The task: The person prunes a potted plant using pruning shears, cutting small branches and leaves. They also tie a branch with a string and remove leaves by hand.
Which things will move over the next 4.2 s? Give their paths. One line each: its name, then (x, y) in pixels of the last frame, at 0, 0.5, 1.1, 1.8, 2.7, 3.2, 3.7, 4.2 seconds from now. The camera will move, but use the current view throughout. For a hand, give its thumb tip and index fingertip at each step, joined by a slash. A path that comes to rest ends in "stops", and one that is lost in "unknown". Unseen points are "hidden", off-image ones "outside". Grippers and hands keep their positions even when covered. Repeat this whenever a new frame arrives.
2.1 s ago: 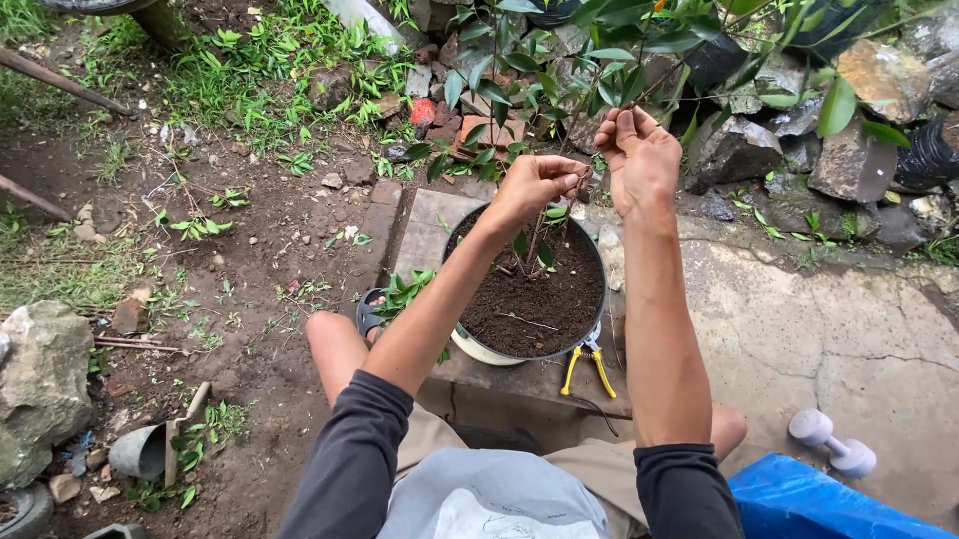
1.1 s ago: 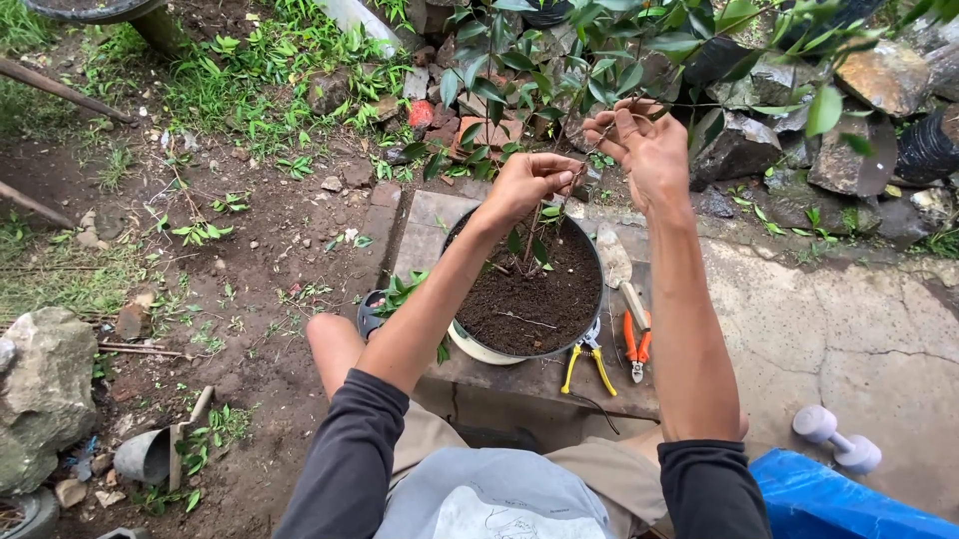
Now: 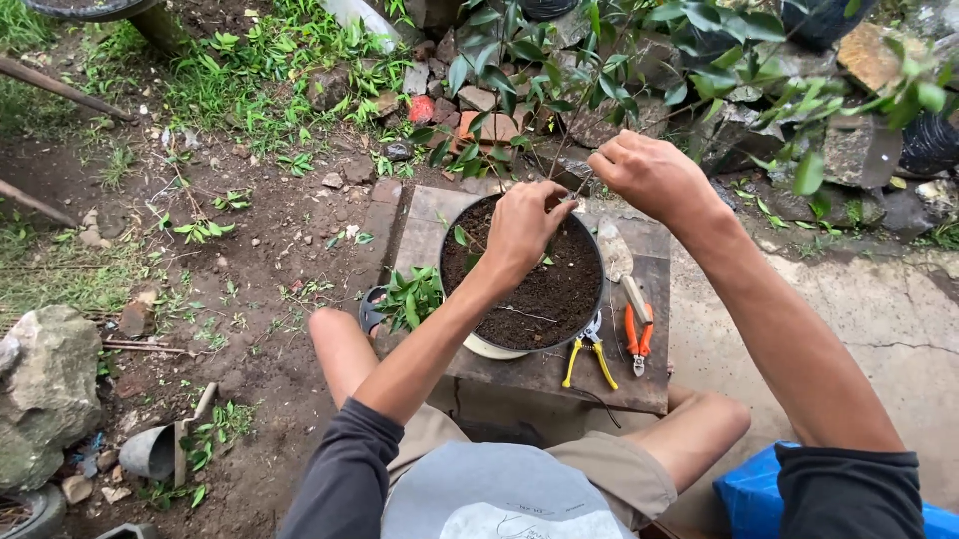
long leafy branch of potted plant: (607, 165) (606, 170) (608, 182) (615, 181) (637, 178) (633, 180) (635, 183) (644, 187)
right hand: (614, 162)/(611, 168) (608, 178)/(612, 174) (595, 184)/(615, 187) (598, 189)/(603, 174) (651, 177)/(647, 188) (650, 186)/(653, 195) (649, 201)/(654, 205) (650, 200)/(654, 204)

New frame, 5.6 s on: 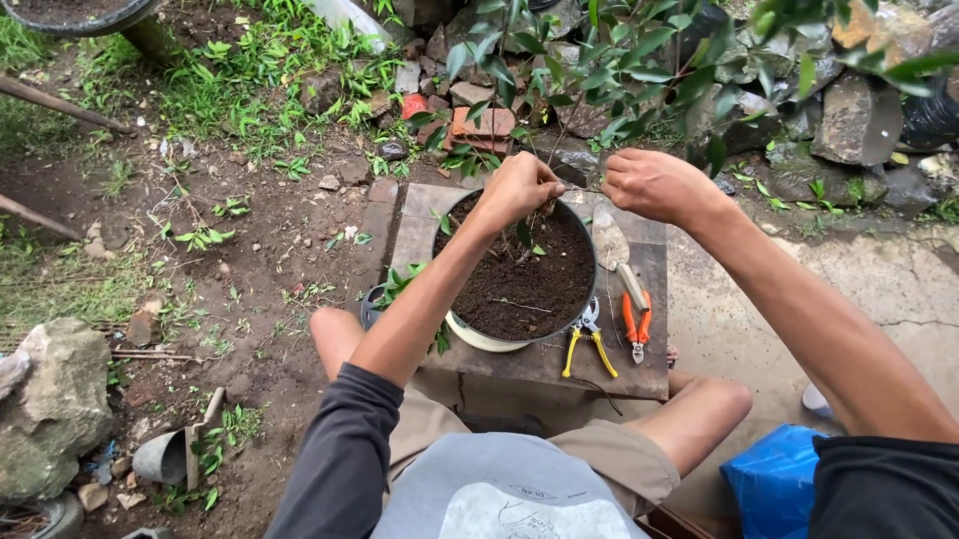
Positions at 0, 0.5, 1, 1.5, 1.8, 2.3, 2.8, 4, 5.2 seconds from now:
long leafy branch of potted plant: (617, 174) (623, 173) (639, 157) (640, 157) (640, 150) (626, 150) (619, 154) (642, 166) (645, 164)
left hand: (562, 195)/(562, 198) (575, 194)/(580, 187) (574, 181)/(570, 183) (575, 180)/(573, 175) (607, 181)/(606, 171) (612, 179)/(601, 190) (609, 185)/(603, 198) (600, 180)/(598, 191) (594, 181)/(598, 190)
right hand: (620, 184)/(622, 189) (622, 184)/(627, 188) (629, 170)/(633, 158) (648, 157)/(643, 163) (642, 148)/(649, 158) (629, 145)/(636, 162) (626, 161)/(633, 175) (626, 169)/(620, 168) (623, 171)/(617, 160)

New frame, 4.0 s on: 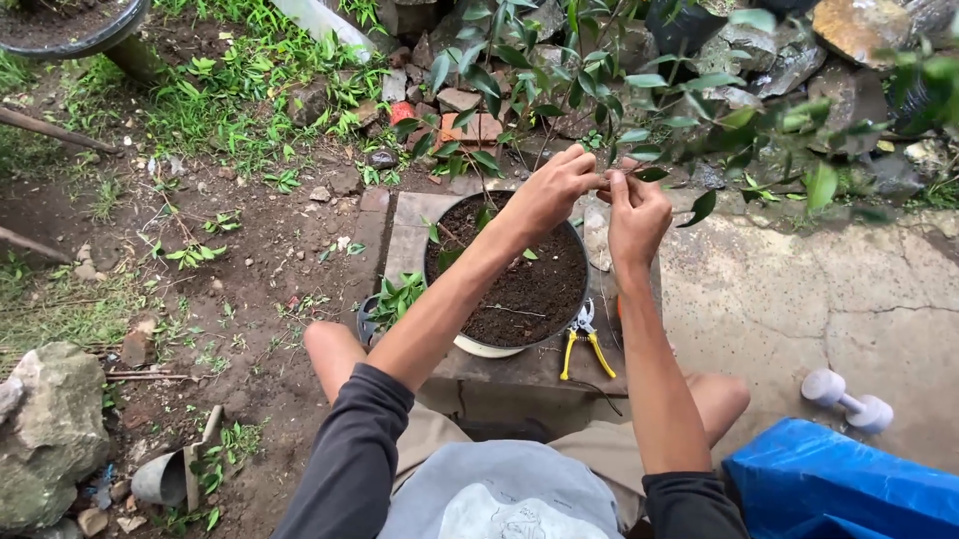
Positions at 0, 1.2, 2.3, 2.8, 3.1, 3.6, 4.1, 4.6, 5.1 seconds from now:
yellow-handled pruning shears: (584, 334) (584, 334) (584, 334) (584, 332) (602, 333) (843, 173) (826, 33) (853, 5) (868, 61)
long leafy branch of potted plant: (629, 169) (632, 167) (618, 96) stops
left hand: (588, 183)/(587, 194) (583, 184)/(588, 193) (548, 182)/(549, 161) (464, 325)/(470, 310) (476, 293)/(482, 279) (485, 286)/(491, 274) stops
right hand: (614, 172)/(608, 171) (611, 174)/(605, 163) (583, 319)/(594, 316) (555, 356)/(604, 340) (601, 337)/(599, 358) (845, 200)/(819, 202) (818, 49)/(812, 84) (836, 29)/(852, 50) (847, 84)/(851, 112)

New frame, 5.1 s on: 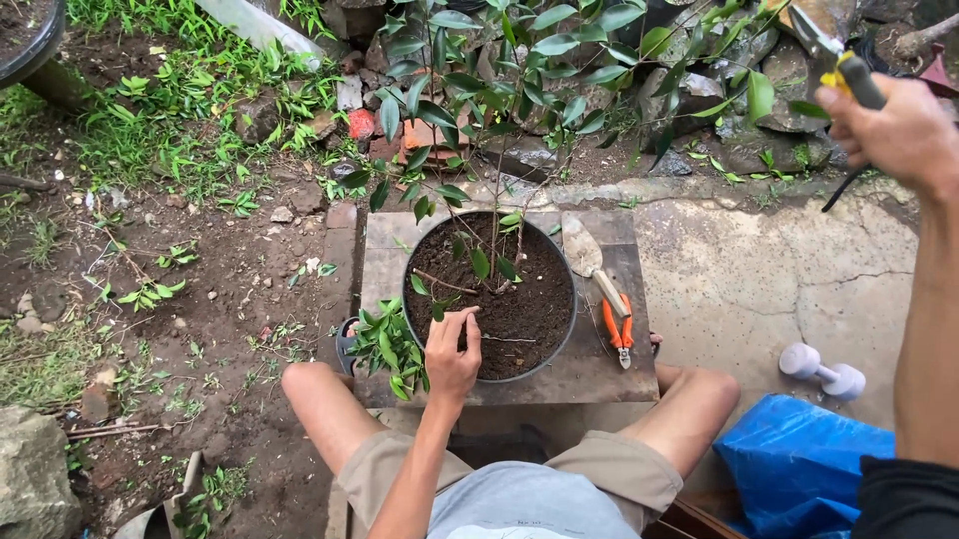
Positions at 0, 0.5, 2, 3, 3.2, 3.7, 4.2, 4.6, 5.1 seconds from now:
yellow-handled pruning shears: (842, 69) (839, 107) (835, 4) (688, 34) (557, 22) (486, 9) (498, 6) outside (515, 1)
right hand: (821, 91)/(826, 119) (812, 132)/(813, 130) (793, 23)/(842, 25) (664, 79)/(688, 44) (550, 68)/(583, 64) (482, 56)/(526, 35) (525, 43)/(523, 36) (536, 35)/(590, 46) (529, 34)/(580, 37)

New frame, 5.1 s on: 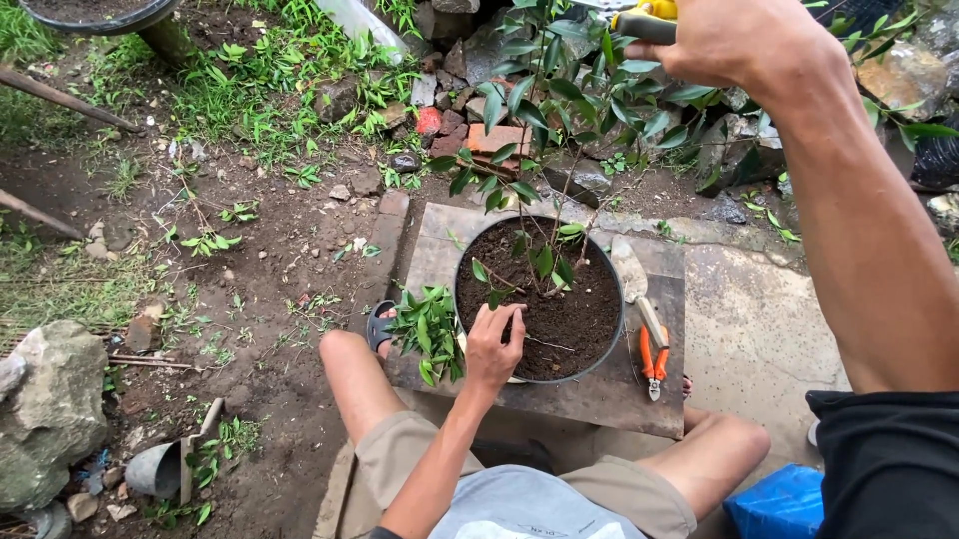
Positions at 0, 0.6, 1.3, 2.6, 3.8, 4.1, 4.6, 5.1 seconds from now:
right hand: (645, 51)/(694, 60) (647, 55)/(687, 61) (678, 52)/(710, 69) (669, 51)/(684, 40) (619, 67)/(651, 46) (633, 66)/(661, 43) (621, 74)/(657, 46) (644, 57)/(667, 39)

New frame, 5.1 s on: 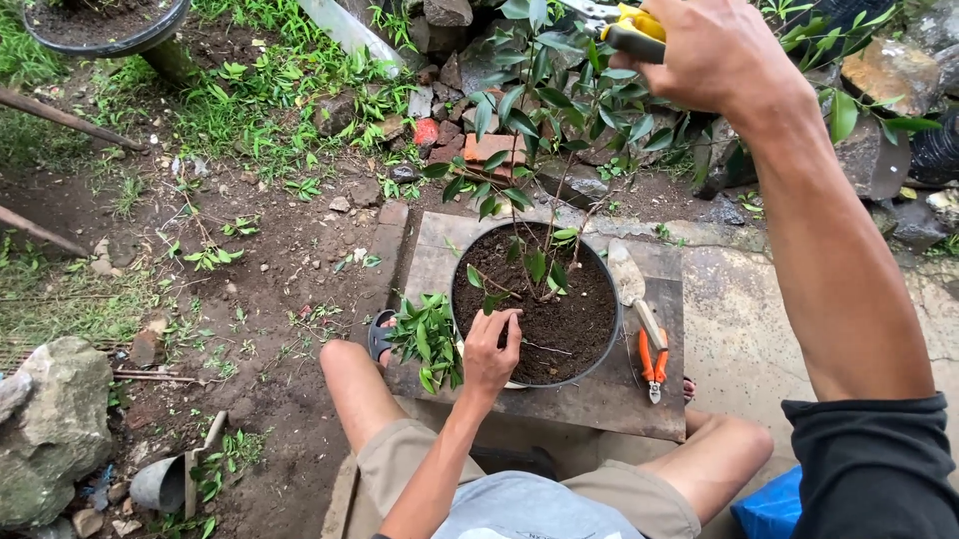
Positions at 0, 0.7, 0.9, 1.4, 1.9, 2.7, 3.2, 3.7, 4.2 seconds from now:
yellow-handled pruning shears: (626, 27) (554, 104) (544, 105) (541, 101) (561, 172) (478, 220) (480, 194) (613, 263) (631, 371)
right hand: (626, 64)/(648, 45) (593, 133)/(601, 84) (581, 131)/(590, 84) (582, 107)/(592, 97) (554, 202)/(570, 192) (482, 185)/(449, 237) (491, 179)/(477, 220) (636, 275)/(581, 290) (613, 374)/(616, 388)

